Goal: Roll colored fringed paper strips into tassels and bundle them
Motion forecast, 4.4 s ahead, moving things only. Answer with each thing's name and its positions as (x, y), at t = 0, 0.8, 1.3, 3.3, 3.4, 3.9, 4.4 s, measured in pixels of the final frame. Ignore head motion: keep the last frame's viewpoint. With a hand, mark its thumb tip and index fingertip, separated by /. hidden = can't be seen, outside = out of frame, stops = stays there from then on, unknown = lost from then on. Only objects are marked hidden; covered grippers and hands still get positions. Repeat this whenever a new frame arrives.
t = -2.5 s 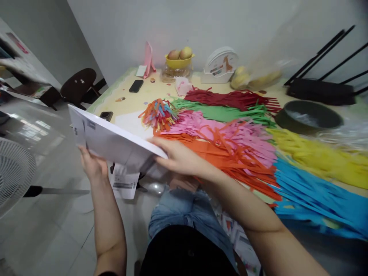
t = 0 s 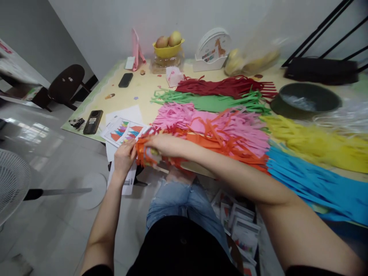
white printed packaging envelope: (124, 133) (126, 139) (124, 139) (131, 141) (132, 140) (132, 142) (161, 201)
multicolored tassel bundle: hidden (155, 143) (154, 136) (160, 140) (162, 141) (171, 152) (184, 168)
left hand: (134, 146)/(137, 142) (108, 137)/(107, 133) (106, 138)/(106, 138) (138, 137)/(134, 125) (142, 139)/(137, 126) (140, 138)/(135, 126) (157, 201)/(160, 187)

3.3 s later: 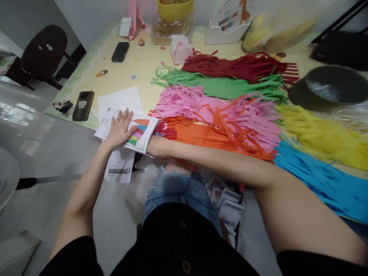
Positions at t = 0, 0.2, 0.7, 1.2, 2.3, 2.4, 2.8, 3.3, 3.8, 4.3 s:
white printed packaging envelope: (128, 130) (129, 129) (130, 132) (165, 202) (210, 184) (209, 184) (204, 177) (194, 173) (202, 178) (196, 178)
multicolored tassel bundle: (161, 129) (163, 130) (174, 144) (192, 166) (199, 158) (195, 161) (202, 154) (190, 148) (193, 153) hidden
left hand: (136, 125)/(131, 111) (141, 128)/(135, 113) (138, 127)/(133, 112) (160, 202)/(163, 184) (194, 193)/(188, 183) (200, 196)/(191, 184) (194, 182)/(184, 173) (190, 182)/(182, 172) stops

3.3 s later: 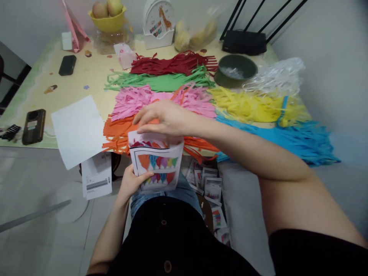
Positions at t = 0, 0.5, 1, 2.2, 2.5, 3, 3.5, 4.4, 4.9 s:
white printed packaging envelope: (156, 164) (157, 166) (155, 168) (161, 170) (164, 168) (152, 154) (153, 157) (155, 167) (155, 167)
multicolored tassel bundle: (148, 143) (137, 146) hidden (153, 161) (153, 158) hidden hidden hidden hidden
left hand: (153, 172)/(148, 167) (154, 173)/(148, 167) (155, 173)/(148, 167) (158, 180)/(151, 176) (159, 178)/(153, 172) (152, 165)/(145, 159) (152, 162)/(145, 154) (134, 151)/(129, 146) (132, 147)/(128, 146)

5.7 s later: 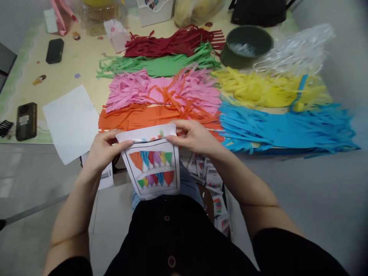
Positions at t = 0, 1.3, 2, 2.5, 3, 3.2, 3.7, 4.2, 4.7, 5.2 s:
white printed packaging envelope: (152, 165) (154, 170) (154, 174) (146, 171) (88, 190) (75, 189) (76, 169) stops
white glossy sticker sheet: (72, 123) (72, 123) (72, 123) (72, 123) (72, 123) (69, 132) (78, 124) stops
left hand: (133, 142)/(131, 140) (136, 153)/(136, 148) (127, 159)/(137, 153) (134, 156)/(137, 150) (79, 176)/(81, 172) (68, 173)/(73, 171) (71, 148)/(74, 148) stops
right hand: (166, 139)/(164, 139) (165, 143)/(156, 142) (169, 152)/(157, 153) (150, 150)/(142, 148) (88, 158)/(90, 159) (89, 132)/(87, 129) (91, 128)/(90, 127) (58, 129)/(57, 131) stops

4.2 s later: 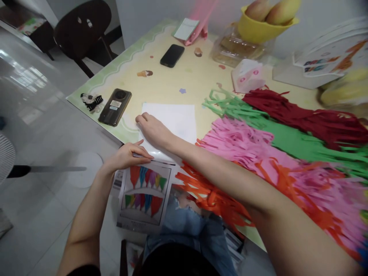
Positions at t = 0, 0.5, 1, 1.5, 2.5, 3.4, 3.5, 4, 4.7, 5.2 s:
white printed packaging envelope: (145, 193) (145, 193) (146, 194) (148, 195) outside outside outside outside outside outside
left hand: (151, 161)/(153, 161) (151, 161)/(153, 161) (152, 161)/(152, 160) (147, 159)/(145, 156) outside/(287, 275) outside outside outside/(299, 268) outside/(350, 245) outside
right hand: (141, 125)/(137, 125) (144, 124)/(137, 123) (142, 126)/(137, 125) (152, 111)/(155, 101) outside outside outside outside/(333, 273) outside outside

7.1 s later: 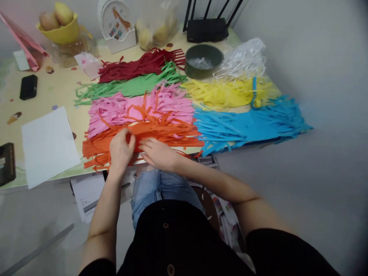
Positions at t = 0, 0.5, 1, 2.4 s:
orange fringed paper strip: (135, 136) (58, 143) hidden (131, 144)
left hand: (132, 137)/(133, 135) (53, 140)/(70, 149) unknown
right hand: (141, 153)/(139, 149) (149, 130)/(143, 117) (137, 141)/(128, 127) (149, 125)/(143, 133)

